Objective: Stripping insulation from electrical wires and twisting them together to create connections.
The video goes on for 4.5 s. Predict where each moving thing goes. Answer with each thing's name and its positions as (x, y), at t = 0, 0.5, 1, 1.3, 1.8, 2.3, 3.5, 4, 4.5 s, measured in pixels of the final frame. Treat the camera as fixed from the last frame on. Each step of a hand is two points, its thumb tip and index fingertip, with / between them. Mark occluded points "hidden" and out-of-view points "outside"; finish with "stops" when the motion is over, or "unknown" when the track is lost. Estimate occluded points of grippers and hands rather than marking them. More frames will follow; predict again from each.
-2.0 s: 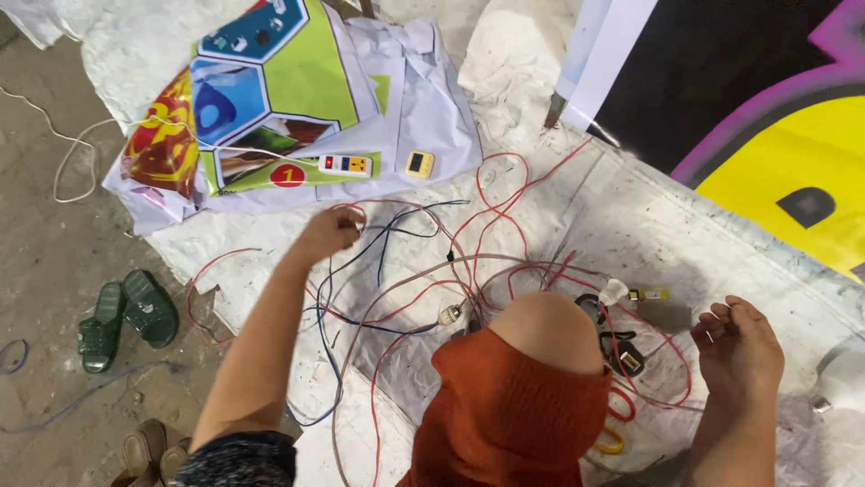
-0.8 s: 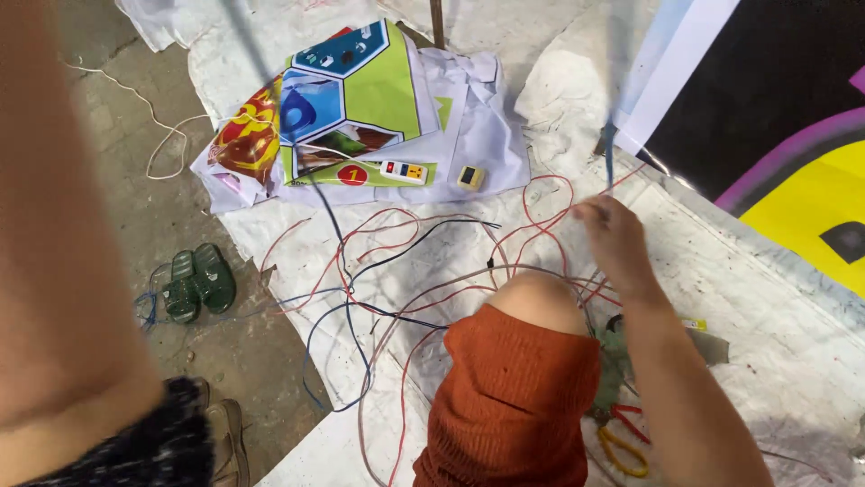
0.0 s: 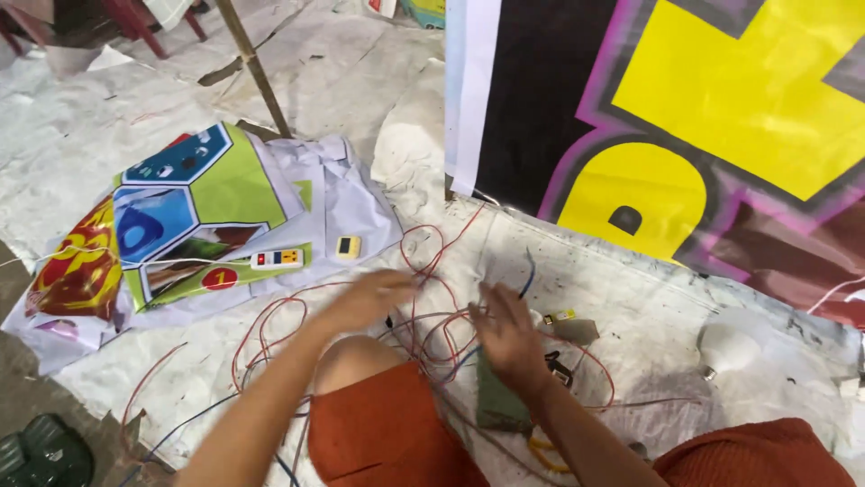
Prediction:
blue electrical wire: (503, 308) (478, 303) (485, 306) (479, 311) (500, 319) (517, 319) (458, 309) (456, 306) (447, 276)
scissors with red and yellow handles: (543, 444) (543, 444) (543, 444) (543, 444) (543, 444) (543, 444) (543, 444) (557, 405) (535, 422)
left hand: (402, 294)/(402, 284) (481, 298)/(494, 294) (484, 310)/(491, 306) (478, 305)/(485, 304) (499, 327)/(499, 318) (513, 334)/(519, 332) (455, 306)/(461, 303) (454, 307)/(459, 298) (444, 281)/(451, 274)
right hand: (476, 319)/(474, 302) (480, 359)/(484, 346) (519, 306)/(510, 311) (519, 307)/(512, 313) (511, 312)/(506, 309) (532, 330)/(528, 294) (530, 393)/(535, 387) (531, 446)/(533, 416) (531, 456)/(527, 420)

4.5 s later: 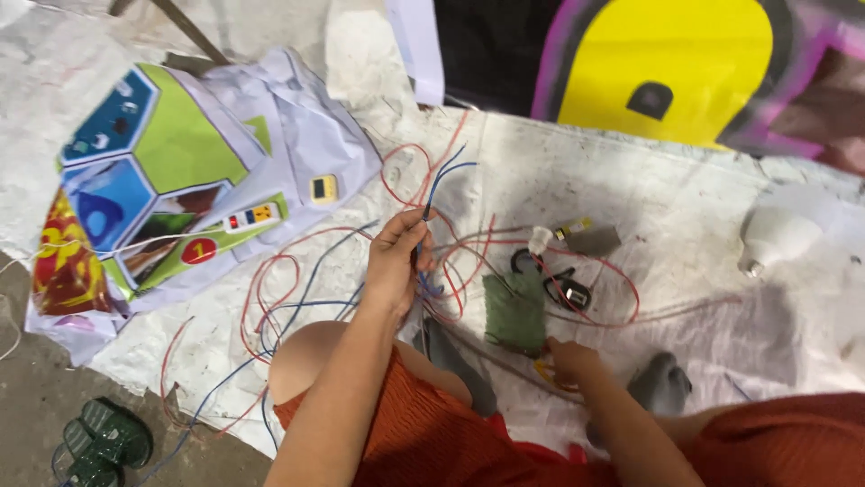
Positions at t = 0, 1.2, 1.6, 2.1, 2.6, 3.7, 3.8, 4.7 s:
blue electrical wire: (424, 216) (418, 224) (421, 223) (416, 221) (416, 224) stops
scissors with red and yellow handles: (547, 360) (196, 453) (192, 444) (213, 437) (234, 433) outside outside (205, 436)
left hand: (421, 223)/(430, 214) (413, 236)/(424, 219) (418, 237)/(425, 220) (408, 237)/(416, 218) (406, 240)/(415, 225) (401, 235)/(410, 216) (399, 237)/(409, 216) (419, 245)/(418, 241)
right hand: (554, 374)/(548, 339) (474, 301)/(469, 240) (476, 299)/(470, 235) (472, 299)/(463, 242) (477, 296)/(471, 238) (506, 282)/(502, 226) (511, 285)/(494, 226) (488, 292)/(479, 231)

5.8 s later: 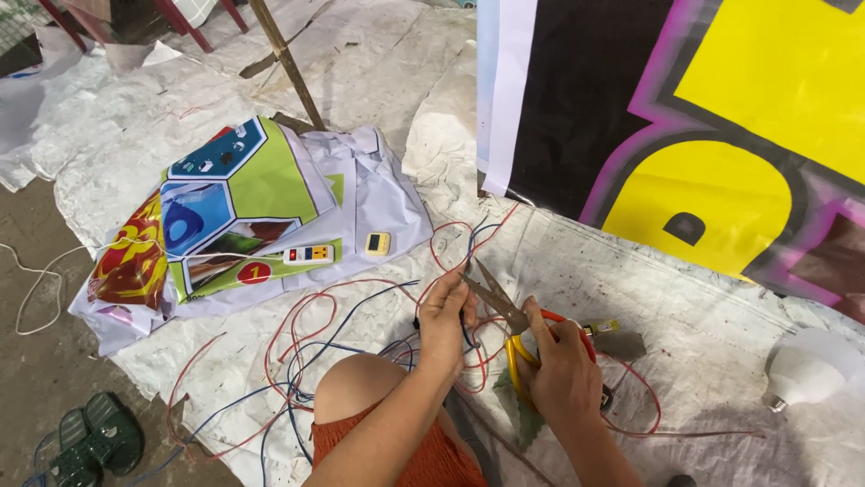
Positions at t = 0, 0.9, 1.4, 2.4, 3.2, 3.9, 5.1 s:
blue electrical wire: (464, 275) (471, 275) (471, 291) (480, 294) (476, 282) (486, 297) (497, 280)
scissors with red and yellow handles: (522, 327) (526, 326) (522, 327) (529, 331) (576, 378) (572, 401) (572, 420)
left hand: (461, 289)/(466, 270) (466, 293)/(468, 278) (464, 298)/(466, 292) (473, 302)/(482, 288) (472, 295)/(479, 288) (490, 297)/(485, 310) (504, 294)/(505, 280)
right hand: (523, 357)/(530, 301) (529, 359)/(531, 301) (525, 358)/(534, 295) (535, 352)/(534, 302) (573, 380)/(588, 376) (575, 398)/(586, 383) (565, 428)/(588, 401)

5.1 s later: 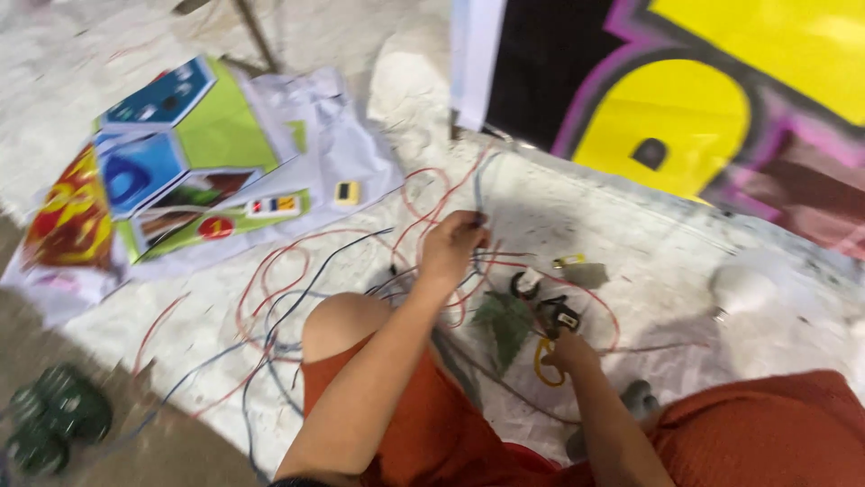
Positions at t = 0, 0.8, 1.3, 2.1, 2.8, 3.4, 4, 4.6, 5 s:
blue electrical wire: (478, 221) (496, 236) (550, 268) (487, 254) (549, 235) (513, 220) (474, 209) (459, 207) (457, 203)
scissors with red and yellow handles: (547, 352) (554, 357) (546, 367) (540, 379) (542, 378) (541, 360) (536, 374) (543, 355) (532, 322)
green cloth piece: (501, 326) (501, 326) (501, 326) (493, 351) (491, 324) (491, 324) (507, 330) (508, 311) (494, 291)
left hand: (486, 234)/(486, 220) (492, 251)/(497, 237) (539, 278)/(548, 272) (492, 266)/(496, 262) (542, 244)/(554, 242) (505, 230)/(521, 223) (469, 217)/(485, 205) (456, 213)/(470, 201) (452, 208)/(467, 198)
right hand: (541, 359)/(562, 334) (552, 372)/(546, 352) (549, 371)/(550, 360) (488, 339)/(485, 321) (544, 375)/(548, 372) (548, 365)/(557, 352) (545, 387)/(545, 377) (542, 366)/(539, 358) (522, 348)/(528, 316)

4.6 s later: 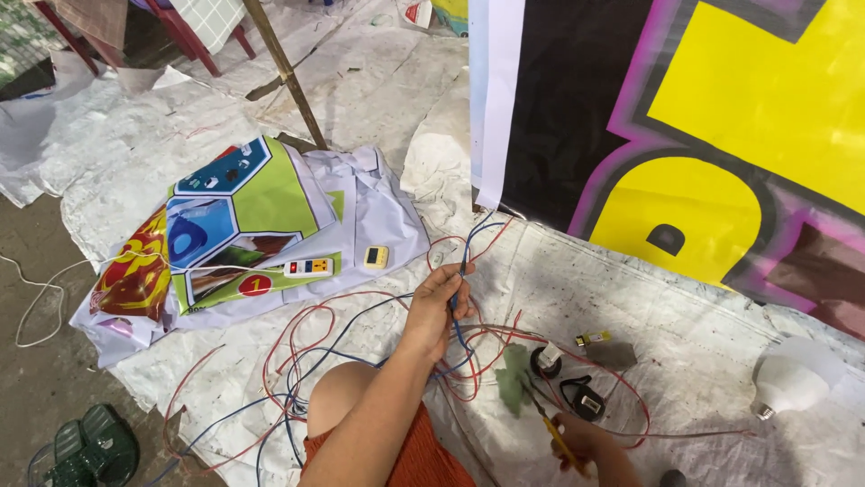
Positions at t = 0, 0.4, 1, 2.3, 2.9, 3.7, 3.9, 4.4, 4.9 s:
blue electrical wire: (461, 272) (459, 269) (455, 270) (483, 280) (476, 275) (520, 319) (487, 289) (472, 283) (478, 287)
scissors with red and yellow handles: (553, 429) (538, 390) (501, 347) (518, 329) (526, 329) (536, 313) (530, 316) (514, 327) (516, 329)
green cloth piece: (514, 377) (500, 356) (488, 356) stops
left hand: (457, 277)/(471, 267) (454, 273)/(469, 264) (452, 276)/(465, 263) (478, 300)/(487, 290) (468, 286)/(479, 272) (507, 331)/(517, 309) (481, 305)/(489, 287) (466, 294)/(475, 284) (472, 301)/(482, 291)
right hand: (554, 442)/(551, 432) (528, 418)/(537, 384) (518, 360)/(475, 346) (516, 363)/(527, 304) (524, 354)/(534, 302) (537, 341)/(552, 289) (536, 352)/(543, 293) (521, 361)/(523, 302) (517, 358)/(526, 302)

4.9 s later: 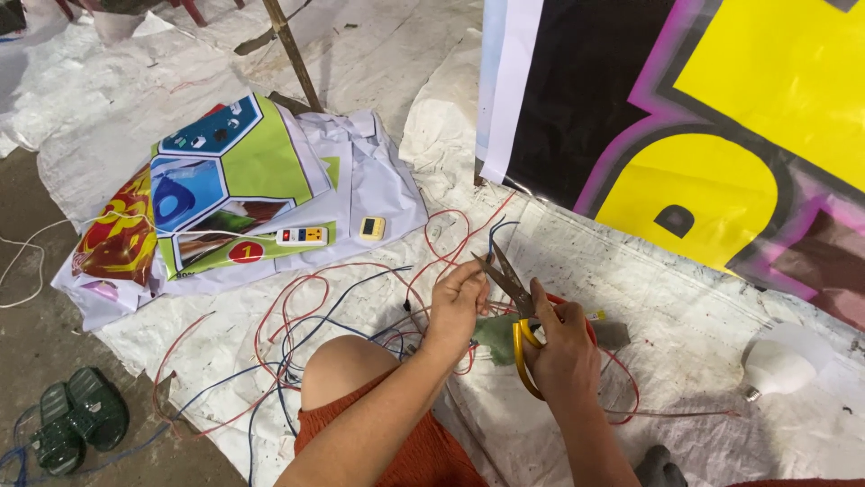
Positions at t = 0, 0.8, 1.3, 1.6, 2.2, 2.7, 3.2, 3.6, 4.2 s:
left hand: (480, 278)/(491, 269) (480, 280)/(491, 278) (475, 282)/(486, 283) (474, 279)/(486, 280) (469, 274)/(483, 264) (464, 266)/(475, 253) (462, 268)/(482, 251) (466, 269)/(481, 255) (466, 267)/(474, 254)

